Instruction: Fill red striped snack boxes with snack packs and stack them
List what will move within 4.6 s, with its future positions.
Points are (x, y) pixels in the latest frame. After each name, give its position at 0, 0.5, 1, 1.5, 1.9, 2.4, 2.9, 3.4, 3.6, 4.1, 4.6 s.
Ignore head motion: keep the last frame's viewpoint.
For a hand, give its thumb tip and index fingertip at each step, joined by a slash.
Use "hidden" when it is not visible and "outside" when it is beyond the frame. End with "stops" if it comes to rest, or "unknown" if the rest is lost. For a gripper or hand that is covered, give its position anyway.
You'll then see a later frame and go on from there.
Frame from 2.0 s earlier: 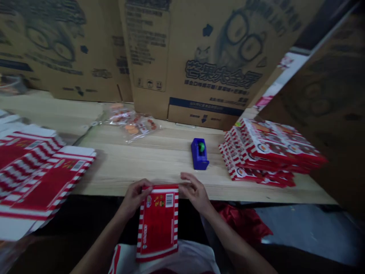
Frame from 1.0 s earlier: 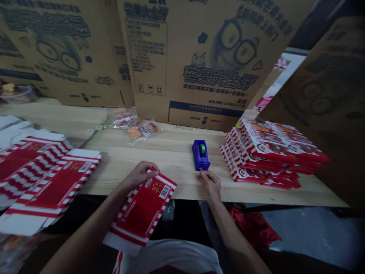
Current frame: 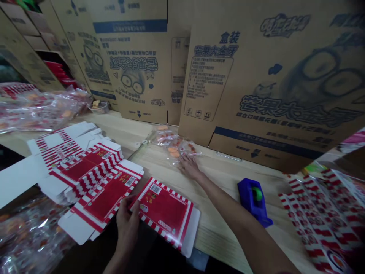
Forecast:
red striped snack box: (164, 212) (170, 215) (155, 214) (161, 212) (164, 213) (168, 215) outside outside outside outside outside
clear snack pack: (181, 151) (187, 166) (205, 180) (214, 196) (205, 199) hidden hidden hidden hidden hidden hidden
left hand: (139, 200)/(136, 197) (173, 253)/(190, 204) (170, 228)/(164, 193) (175, 224)/(170, 190) (180, 229)/(175, 192) (189, 223)/(178, 191) (196, 251)/(190, 218) (199, 244)/(193, 248) (195, 244)/(191, 230) (196, 249)/(194, 246) (197, 256)/(196, 255)
right hand: (179, 166)/(178, 158) (183, 160)/(182, 160) (205, 164)/(202, 163) (207, 176)/(197, 173) (193, 192)/(188, 191) (196, 212)/(201, 197) (228, 252)/(229, 230) (231, 253)/(231, 257) (227, 254)/(223, 242) (219, 256)/(219, 251) (223, 252)/(226, 264)

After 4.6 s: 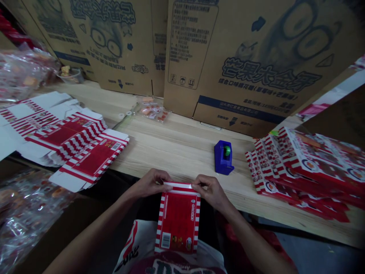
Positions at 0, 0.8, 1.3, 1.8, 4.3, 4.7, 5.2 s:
red striped snack box: (179, 218) (200, 217) (197, 218) (195, 225) hidden outside outside
red striped snack box: (92, 160) (92, 160) (92, 160) (92, 160) (103, 149) (170, 173) (182, 177)
left hand: (173, 187)/(173, 188) (180, 184)/(177, 187) (182, 184)/(179, 187) (188, 186)/(184, 188) (111, 159)/(96, 130) (174, 186)/(162, 153) (172, 179)/(174, 180)
right hand: (192, 184)/(194, 191) (231, 164)/(231, 166) (233, 166)/(230, 169) unknown

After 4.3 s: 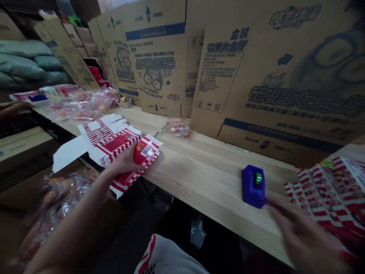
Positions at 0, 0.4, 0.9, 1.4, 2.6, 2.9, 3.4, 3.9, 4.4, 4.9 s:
red striped snack box: (139, 158) (194, 190) (206, 197) (201, 231) (206, 237) (204, 241) (206, 240) (208, 238) (186, 218) (189, 222)
left hand: (145, 167)/(138, 143) (196, 202)/(187, 168) (195, 195)/(195, 197) (191, 195)/(192, 181) (202, 195)/(199, 196) (200, 200)/(199, 201) (202, 198)/(201, 196) (206, 199)/(204, 197) (211, 195)/(209, 195) (206, 205)/(207, 206)
right hand: (248, 191)/(242, 185) (196, 198)/(195, 185) (220, 191)/(219, 193) (221, 216)/(222, 203) (221, 203)/(222, 205) (222, 210)/(220, 211) (262, 189)/(261, 195) (259, 203)/(254, 204) (223, 204)/(227, 210) (211, 217)/(202, 209)

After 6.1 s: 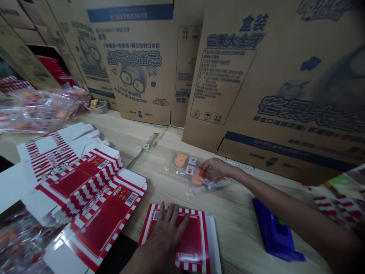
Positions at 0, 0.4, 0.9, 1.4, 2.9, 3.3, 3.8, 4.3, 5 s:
red striped snack box: (180, 237) (175, 244) (171, 242) (182, 266) outside outside outside outside outside
clear snack pack: (202, 176) (196, 185) (246, 258) (238, 270) hidden hidden hidden hidden hidden
clear snack pack: (185, 163) (201, 170) (216, 182) stops
left hand: (182, 268)/(189, 215) outside/(182, 217) (176, 263)/(177, 214) outside/(190, 229) outside outside outside outside outside
right hand: (204, 167)/(199, 166) (189, 162)/(188, 164) (234, 211)/(221, 201) (241, 244)/(239, 223) outside outside outside outside (308, 267)/(301, 258)

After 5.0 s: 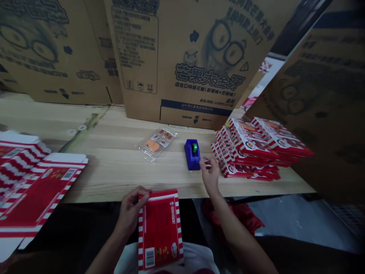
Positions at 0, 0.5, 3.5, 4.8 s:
red striped snack box: (160, 230) (161, 229) (251, 134) (251, 134)
red striped snack box: (35, 196) (35, 196) (158, 194) (164, 220)
left hand: (149, 196)/(148, 198) (154, 195)/(150, 197) (153, 204)/(146, 182) (150, 187)/(151, 190)
right hand: (199, 163)/(199, 162) (200, 163)/(199, 165) (165, 198)/(162, 190) (178, 184)/(176, 183)

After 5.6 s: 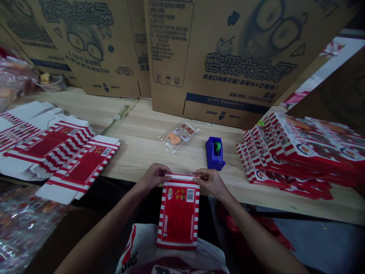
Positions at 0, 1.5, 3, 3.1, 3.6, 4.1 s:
red striped snack box: (179, 213) (161, 198) (149, 175) (150, 175) (138, 173) (140, 173)
clear snack pack: (179, 135) (179, 135) hidden (177, 135) (177, 145) (178, 158)
left hand: (173, 180)/(172, 178) (172, 167)/(170, 166) (150, 197)/(157, 163) (150, 197)/(163, 164) (152, 177)/(141, 154) (155, 180)/(148, 156)
right hand: (191, 180)/(191, 177) (219, 169)/(217, 174) unknown

